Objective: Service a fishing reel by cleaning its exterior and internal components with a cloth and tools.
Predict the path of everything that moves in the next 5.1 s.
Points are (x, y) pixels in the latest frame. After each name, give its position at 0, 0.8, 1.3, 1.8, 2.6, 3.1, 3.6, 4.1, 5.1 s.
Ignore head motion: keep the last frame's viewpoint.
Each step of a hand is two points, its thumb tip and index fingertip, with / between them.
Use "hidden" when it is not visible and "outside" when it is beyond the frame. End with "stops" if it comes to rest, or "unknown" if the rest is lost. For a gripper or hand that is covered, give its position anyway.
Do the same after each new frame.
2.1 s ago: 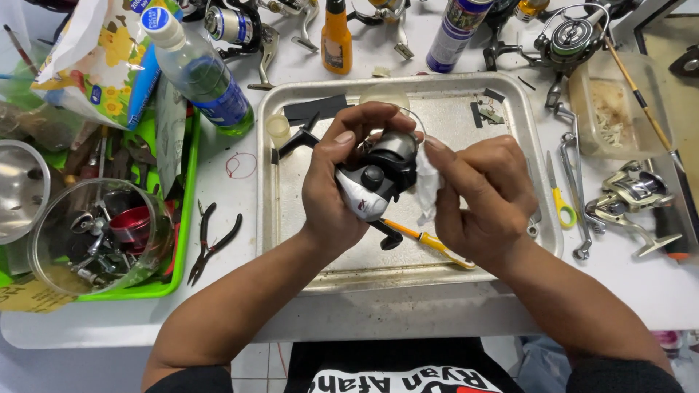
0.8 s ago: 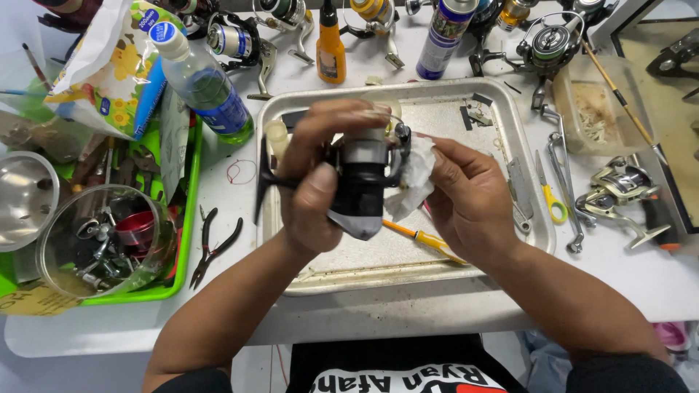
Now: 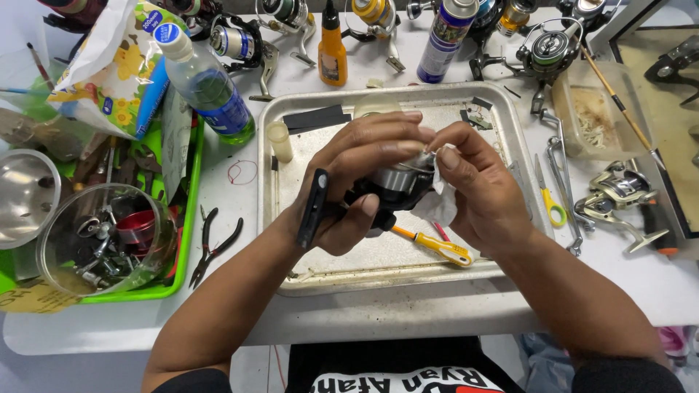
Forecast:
black and silver spinning reel: (388, 191) (397, 164) (398, 173) (401, 185) (402, 188) (412, 185) (409, 175) (403, 183) (396, 194)
crumpled white tissue: (440, 188) (463, 183) (457, 160) (449, 171) (455, 184) (458, 159) (470, 181) (471, 141) (466, 169)
left hand: (370, 205)/(419, 150) (415, 204)/(400, 114) (427, 211)/(396, 118) (435, 215)/(419, 142) (429, 231)/(419, 167) (431, 192)/(422, 164) (420, 169)/(419, 164) (425, 208)/(417, 152) (403, 185)/(419, 177)
right hand: (444, 158)/(437, 152) (480, 173)/(478, 153) (461, 166)/(461, 160) (455, 175)/(441, 134) (446, 187)/(446, 170) (435, 175)/(455, 153) (439, 165)/(442, 181) (464, 144)/(483, 116) (447, 185)/(458, 182)

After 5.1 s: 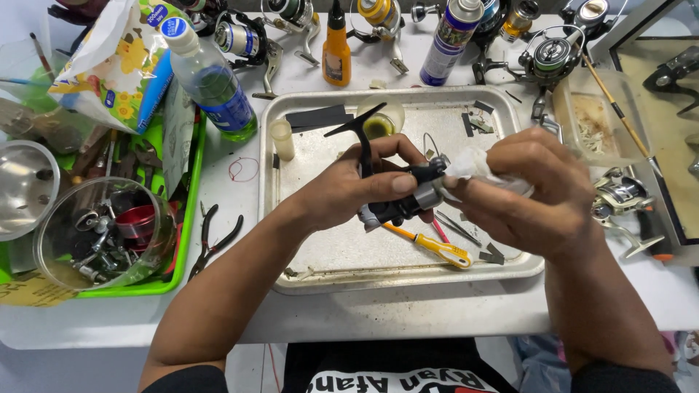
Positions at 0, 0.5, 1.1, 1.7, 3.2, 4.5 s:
black and silver spinning reel: (402, 192) (391, 156) (391, 145) (396, 149) (389, 140) (427, 145)
crumpled white tissue: (472, 169) (485, 141) (440, 140) (432, 152) (440, 176) (477, 110)
left hand: (410, 183)/(425, 176) (370, 121)/(429, 133) (370, 119)/(380, 141) (380, 136)/(391, 123) (342, 130)/(374, 89) (392, 172)/(415, 118)
right hand: (452, 185)/(463, 182) (480, 163)/(481, 143) (432, 152)/(431, 140) (415, 182)/(426, 136) (448, 194)/(431, 172) (471, 143)/(473, 124)

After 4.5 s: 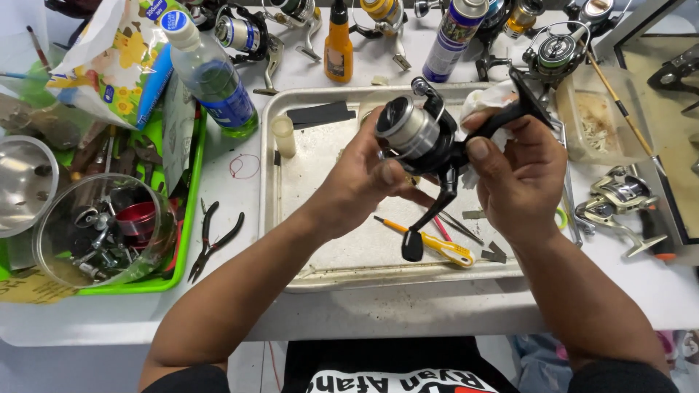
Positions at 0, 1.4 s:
black and silver spinning reel: (431, 144) (401, 170)
crumpled white tissue: (483, 109) (421, 183)
left hand: (397, 172)/(419, 116) (411, 136)/(407, 169)
right hand: (476, 142)/(478, 123) (436, 203)/(426, 172)

